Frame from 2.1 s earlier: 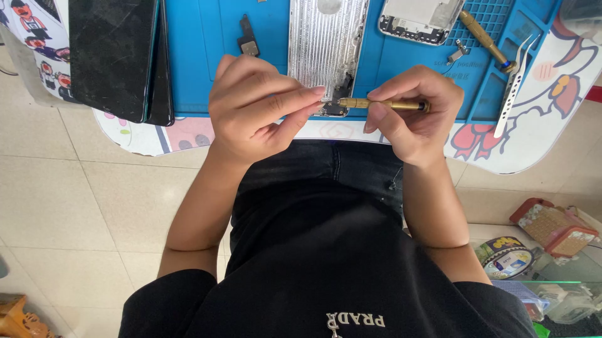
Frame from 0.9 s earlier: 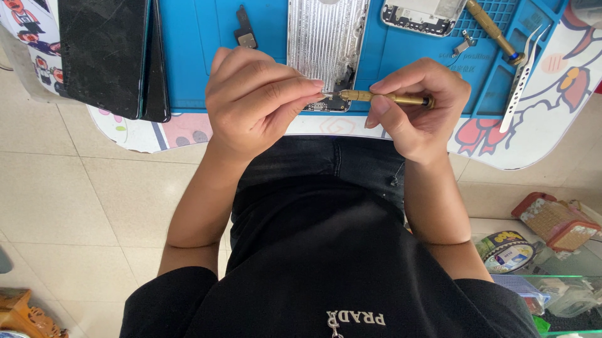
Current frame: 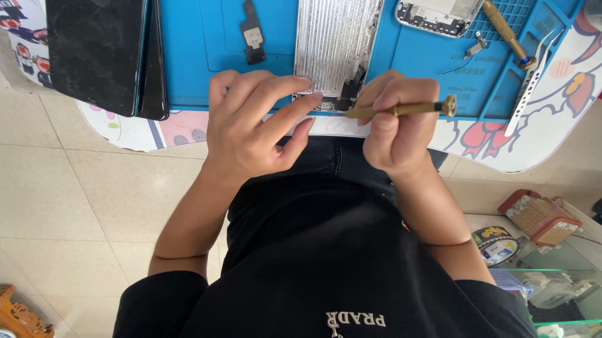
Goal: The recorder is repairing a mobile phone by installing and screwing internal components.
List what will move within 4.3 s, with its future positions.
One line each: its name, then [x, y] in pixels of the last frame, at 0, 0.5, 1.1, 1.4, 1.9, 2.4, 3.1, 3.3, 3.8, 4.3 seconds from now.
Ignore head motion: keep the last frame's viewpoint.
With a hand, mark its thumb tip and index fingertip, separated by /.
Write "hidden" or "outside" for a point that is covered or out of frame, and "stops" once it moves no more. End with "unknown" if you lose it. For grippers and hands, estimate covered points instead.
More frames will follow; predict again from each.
gold precision screwdriver with cross-marked cap: [395, 110] [367, 110] [357, 115] [347, 128] [348, 124] [333, 125] [310, 127] [315, 129] [312, 129] [324, 131]
left hand: [305, 118]/[315, 100] [310, 108]/[307, 93] [309, 111]/[306, 93] [317, 122]/[312, 99] [315, 117]/[314, 100] [318, 122]/[317, 112] [311, 129]/[309, 95] [311, 127]/[308, 97] [313, 125]/[309, 97] [313, 122]/[316, 98]
right hand: [378, 121]/[388, 100] [340, 123]/[358, 95] [320, 121]/[347, 99] [308, 123]/[338, 112] [311, 118]/[335, 108] [307, 140]/[315, 123] [334, 141]/[338, 137] [335, 142]/[352, 151] [312, 153]/[327, 131] [317, 140]/[345, 144]

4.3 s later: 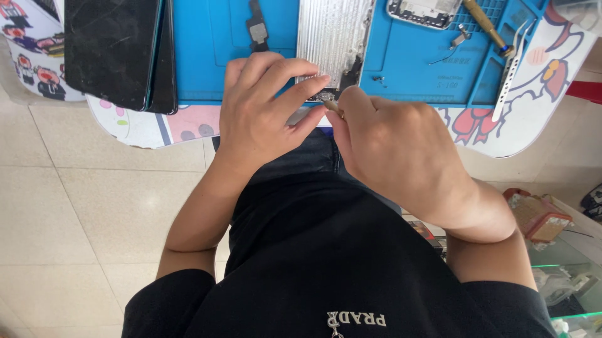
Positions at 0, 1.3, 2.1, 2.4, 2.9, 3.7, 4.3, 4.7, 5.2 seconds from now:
gold precision screwdriver with cross-marked cap: [336, 110] [424, 61] [444, 65] [470, 87] [451, 87] [373, 137] [354, 121] [338, 118] [345, 114]
tiny black bracket: [378, 79] [378, 79] [378, 79] [378, 79] [365, 70] [324, 125] [317, 102] [307, 94] [309, 94]
left hand: [321, 108]/[325, 81] [320, 98]/[321, 79] [280, 51]/[274, 18] [364, 88]/[364, 77] [366, 73]/[359, 69] [320, 128]/[314, 115] [297, 103]/[294, 99] [292, 93]/[291, 84] [294, 101]/[294, 91]
right hand: [330, 119]/[356, 120] [427, 63]/[436, 55] [457, 64]/[460, 58] [471, 91]/[478, 85] [453, 86]/[459, 80] [327, 133]/[334, 115] [323, 103]/[327, 95] [317, 95]/[321, 88] [322, 96]/[325, 88]

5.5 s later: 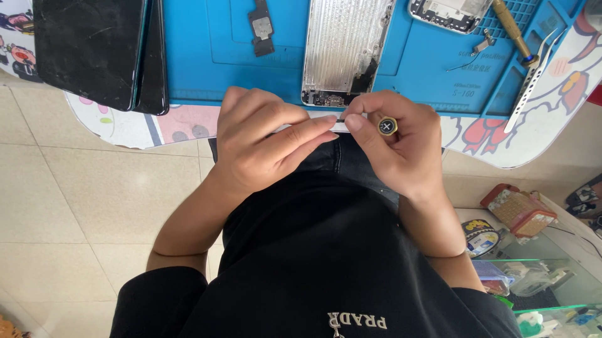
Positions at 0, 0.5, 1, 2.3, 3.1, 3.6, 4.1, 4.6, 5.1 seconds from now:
gold precision screwdriver with cross-marked cap: [388, 128] [391, 128] [401, 134] [355, 131] [370, 133] [363, 134] [370, 127] [364, 128] [506, 122]
tiny black bracket: [340, 120] [341, 134] [345, 138] [327, 97] [336, 104] [332, 101] [339, 99] [336, 99] hidden
left hand: [336, 139]/[329, 119] [344, 145]/[333, 129] [341, 139]/[338, 134] [299, 122]/[319, 111] [314, 115]/[326, 104] [316, 114]/[328, 103] [326, 111]/[329, 102] [327, 111]/[325, 108] [325, 104]/[329, 97]
right hand: [354, 115]/[353, 116] [352, 137]/[345, 130] [350, 135]/[349, 127] [335, 106]/[340, 98] [344, 112]/[350, 101] [349, 112]/[342, 101] [349, 106]/[350, 100] [351, 111]/[344, 102] [573, 143]/[481, 96]

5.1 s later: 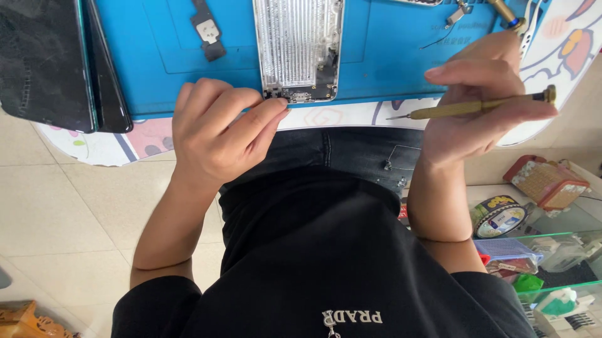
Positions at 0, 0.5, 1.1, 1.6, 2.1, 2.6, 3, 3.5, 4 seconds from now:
gold precision screwdriver with cross-marked cap: [473, 107] [431, 103] [426, 96] [418, 104] [424, 105] [432, 97] [455, 102] [409, 103] [412, 103]
right hand: [546, 125]/[446, 80] [381, 111]/[390, 106] [385, 97]/[388, 97] [377, 108]/[380, 103] [374, 110]/[381, 105] [387, 102]/[385, 100] [453, 114]/[427, 89] [379, 123]/[382, 93] [387, 120]/[380, 86]

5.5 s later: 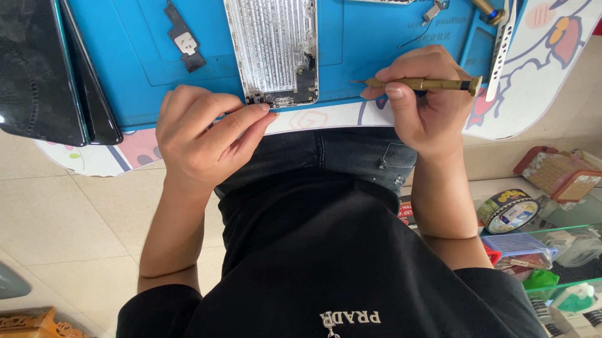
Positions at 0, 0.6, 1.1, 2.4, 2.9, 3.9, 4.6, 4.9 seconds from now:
gold precision screwdriver with cross-marked cap: [417, 84] [424, 97] [390, 102] [388, 103] stops
left hand: [276, 111]/[263, 109] [302, 128]/[284, 107] [316, 128]/[306, 114] [317, 122]/[303, 119] [316, 120]/[302, 120] [312, 121]/[300, 119] stops
right hand: [389, 78]/[392, 72] [407, 102]/[393, 87] [378, 109]/[361, 97] [372, 113]/[358, 96] [370, 113]/[356, 96] [371, 114]/[356, 95] [367, 114]/[356, 96] [366, 113]/[354, 96]

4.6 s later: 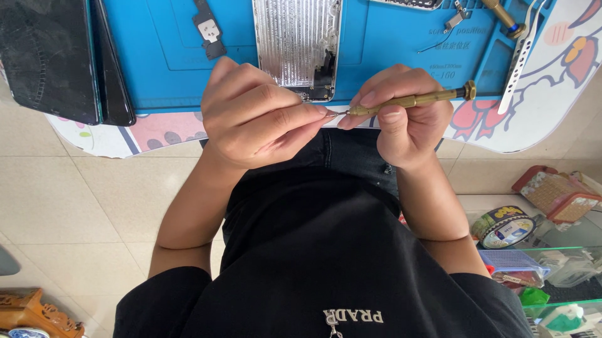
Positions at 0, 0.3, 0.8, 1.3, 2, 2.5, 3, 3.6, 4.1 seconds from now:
gold precision screwdriver with cross-marked cap: [405, 101] [405, 101] [404, 100] [404, 100] [360, 115] [345, 111] [350, 105] [345, 109] [324, 129]
left hand: [333, 111]/[321, 110] [333, 110]/[321, 109] [332, 111]/[319, 111] [333, 112]/[320, 108] [270, 110]/[273, 104] [267, 107]/[268, 102] [277, 107]/[274, 98] stops
right hand: [389, 110]/[376, 94] [388, 110]/[375, 94] [387, 112]/[374, 93] [387, 112]/[374, 93] [321, 111]/[326, 101] [309, 100]/[314, 95] [312, 99]/[321, 89] [307, 99]/[315, 94] [283, 114]/[293, 103]

